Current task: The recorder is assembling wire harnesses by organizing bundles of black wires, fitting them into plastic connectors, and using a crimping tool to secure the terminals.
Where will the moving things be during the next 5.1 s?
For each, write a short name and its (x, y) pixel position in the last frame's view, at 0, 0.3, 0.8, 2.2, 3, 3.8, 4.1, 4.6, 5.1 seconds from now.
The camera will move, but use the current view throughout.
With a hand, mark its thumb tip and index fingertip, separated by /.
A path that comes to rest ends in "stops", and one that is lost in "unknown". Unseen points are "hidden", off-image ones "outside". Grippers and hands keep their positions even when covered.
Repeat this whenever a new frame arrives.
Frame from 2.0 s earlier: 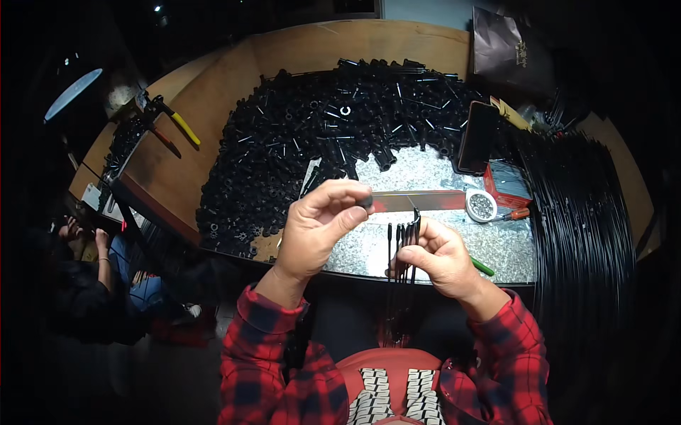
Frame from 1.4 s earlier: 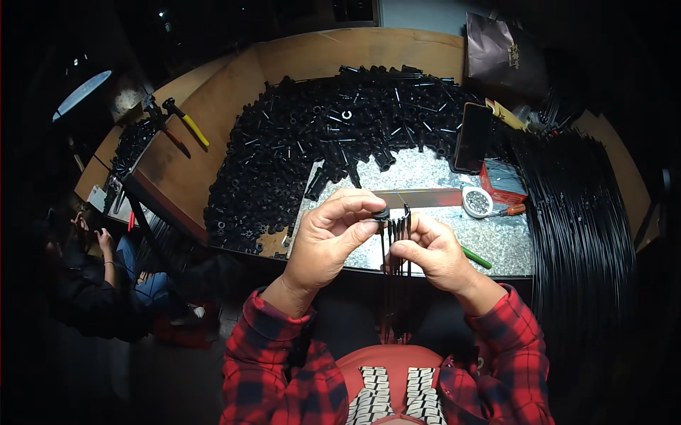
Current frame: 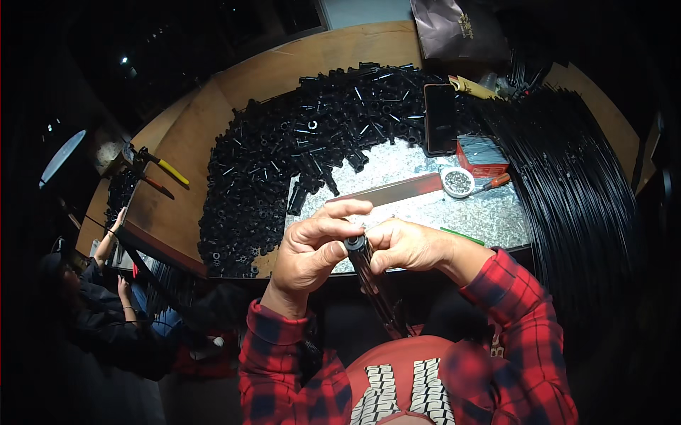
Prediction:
black plastic ring connector: (354, 241) (339, 209) (336, 232) (315, 267) (343, 274) (343, 283) (345, 293) (341, 290) (352, 292)
bundle of thin black rods: (375, 285) (362, 243) (358, 262) (323, 276) hidden hidden hidden hidden hidden
green-handled crimping pliers: (455, 234) (455, 234) (455, 234) (426, 234) (413, 247) (412, 266) (403, 303) (401, 295) (407, 295)
left hand: (341, 250)/(355, 225) (331, 222)/(323, 178) (348, 244)/(340, 220) (334, 259)/(320, 241) (365, 270)/(348, 264) (382, 284)/(360, 266) (371, 319)/(362, 276) (368, 314)/(367, 284) (388, 318)/(372, 287)
right hand: (364, 265)/(367, 272) (356, 246)/(361, 245) (350, 253)/(362, 251) (434, 252)/(444, 241) (432, 254)/(437, 241) (429, 262)/(436, 258) (423, 317)/(425, 301) (427, 313)/(427, 299) (446, 300)/(415, 276)

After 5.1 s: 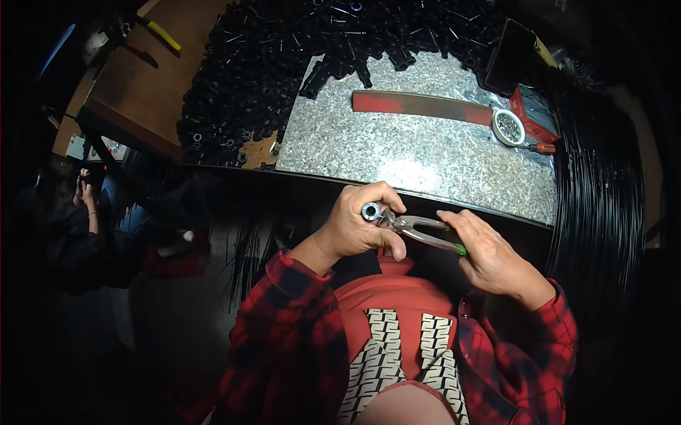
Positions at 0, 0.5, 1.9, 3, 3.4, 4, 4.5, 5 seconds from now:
black plastic ring connector: (370, 212) (367, 211) (366, 228) (386, 216) (387, 213) (375, 223) (375, 221) (376, 217)
green-handled crimping pliers: (424, 231) (420, 231) (484, 112) (449, 193) (445, 191) (454, 161) (448, 158) (429, 184)
left hand: (409, 258)/(396, 212) (410, 246)/(396, 208) (410, 266)/(397, 200) (436, 244)/(406, 173) (438, 246)/(407, 172) (422, 247)/(402, 185) (422, 248)/(398, 187) (414, 253)/(390, 174)
right hand: (468, 252)/(446, 213) (433, 250)/(442, 236) (502, 130)/(507, 127) (411, 222)/(407, 210) (411, 218)/(407, 208) (416, 192)/(417, 197) (412, 198)/(414, 198) (396, 221)/(391, 206)

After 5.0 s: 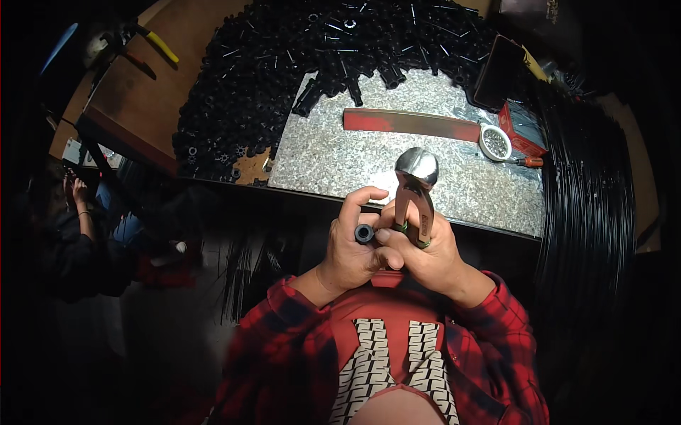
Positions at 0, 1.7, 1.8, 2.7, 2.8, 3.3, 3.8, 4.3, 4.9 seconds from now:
black plastic ring connector: (364, 234) (344, 232) (329, 226) (345, 226) (345, 225) (336, 223) (340, 232) (271, 219) hidden
green-handled crimping pliers: (415, 202) (402, 196) (398, 217) (410, 235) (410, 236) (414, 242) (403, 254) (428, 193) (459, 179)
left hand: (400, 268)/(378, 192) (384, 273)/(363, 188) (367, 261)/(346, 181) (396, 248)/(362, 197) (395, 254)/(362, 194) (381, 258)/(355, 188) (382, 246)/(359, 196) (260, 230)/(259, 169) (186, 237)/(199, 215)
right hand: (383, 238)/(379, 223) (382, 251)/(391, 227) (401, 255)/(402, 225) (441, 240)/(414, 202) (442, 242)/(415, 204) (439, 246)/(410, 214) (427, 264)/(402, 228) (437, 216)/(439, 174) (550, 189)/(568, 191)

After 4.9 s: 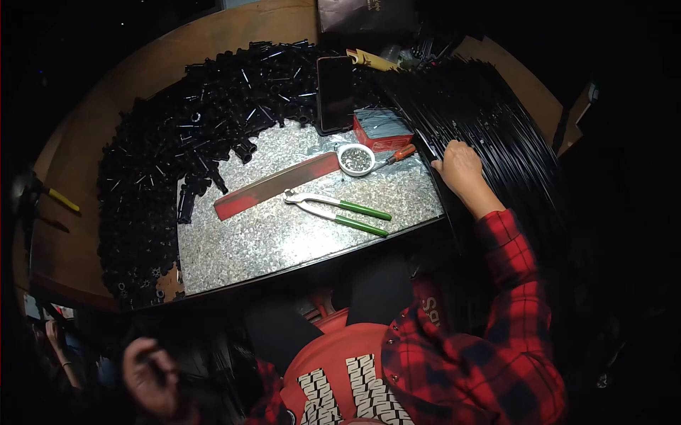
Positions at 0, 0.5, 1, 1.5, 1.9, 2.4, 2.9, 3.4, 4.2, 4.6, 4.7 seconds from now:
bundle of thin black rods: hidden (456, 141) (475, 118) (476, 105) (485, 57) (397, 60) (336, 96) (276, 160) (191, 223) (223, 197) (243, 216)
left hand: (141, 363)/(143, 342) (202, 318)/(190, 317) (219, 311)/(209, 307) (230, 316)/(221, 308) (234, 318)/(225, 305) (253, 308)/(246, 285) (240, 293)/(231, 272) (226, 278)/(185, 238) (198, 210)/(202, 199) (233, 184)/(238, 165) (256, 222)/(266, 203)
right hand: (436, 163)/(455, 154) (449, 147)/(463, 149) (468, 123)/(483, 130) (473, 115)/(485, 118) (481, 63)/(492, 75) (402, 62)/(412, 84) (351, 102)/(371, 121) (290, 175)/(313, 176) (313, 312)/(308, 294) (314, 287)/(320, 290) (318, 287)/(327, 289)

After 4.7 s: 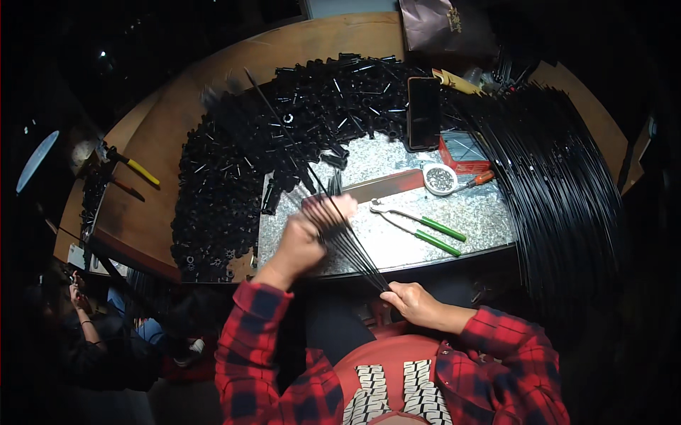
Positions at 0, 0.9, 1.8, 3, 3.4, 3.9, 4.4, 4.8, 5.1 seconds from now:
bundle of thin black rods: (328, 218) (351, 232) stops
left hand: (341, 226)/(353, 210) (375, 287)/(376, 252) (375, 285)/(369, 234) (367, 283)/(364, 232) (372, 282)/(363, 232) (374, 285)/(360, 234) stops
right hand: (384, 294)/(391, 297) (407, 300)/(399, 288) (468, 138)/(466, 138) (372, 177)/(364, 169) (373, 177)/(361, 169) (371, 177)/(360, 169) (372, 170)/(373, 169) stops

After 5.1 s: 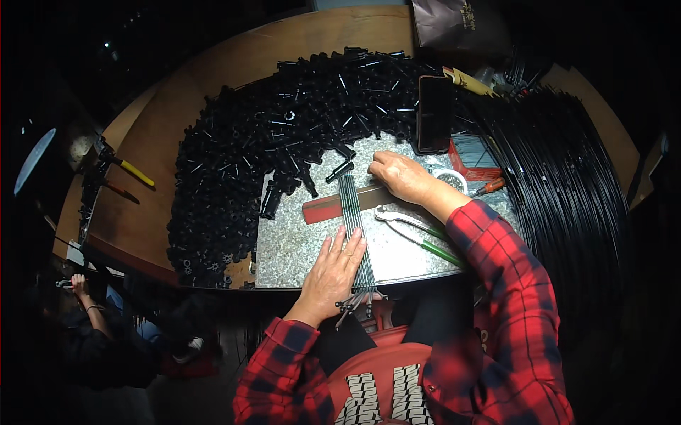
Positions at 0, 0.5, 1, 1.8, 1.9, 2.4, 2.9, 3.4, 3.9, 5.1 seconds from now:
left hand: (379, 298)/(361, 240) (378, 299)/(359, 237) (377, 301)/(355, 235) (353, 273)/(359, 239) (360, 284)/(359, 240) (368, 295)/(363, 240) (382, 295)/(374, 241) stops
right hand: (379, 174)/(379, 172) (375, 171)/(373, 169) (372, 174)/(370, 171) (382, 179)/(376, 174) (382, 176)/(372, 170) (374, 174)/(361, 168) (394, 195)/(391, 168) (410, 172)/(413, 157) (485, 148)/(485, 149) (387, 174)/(378, 167)

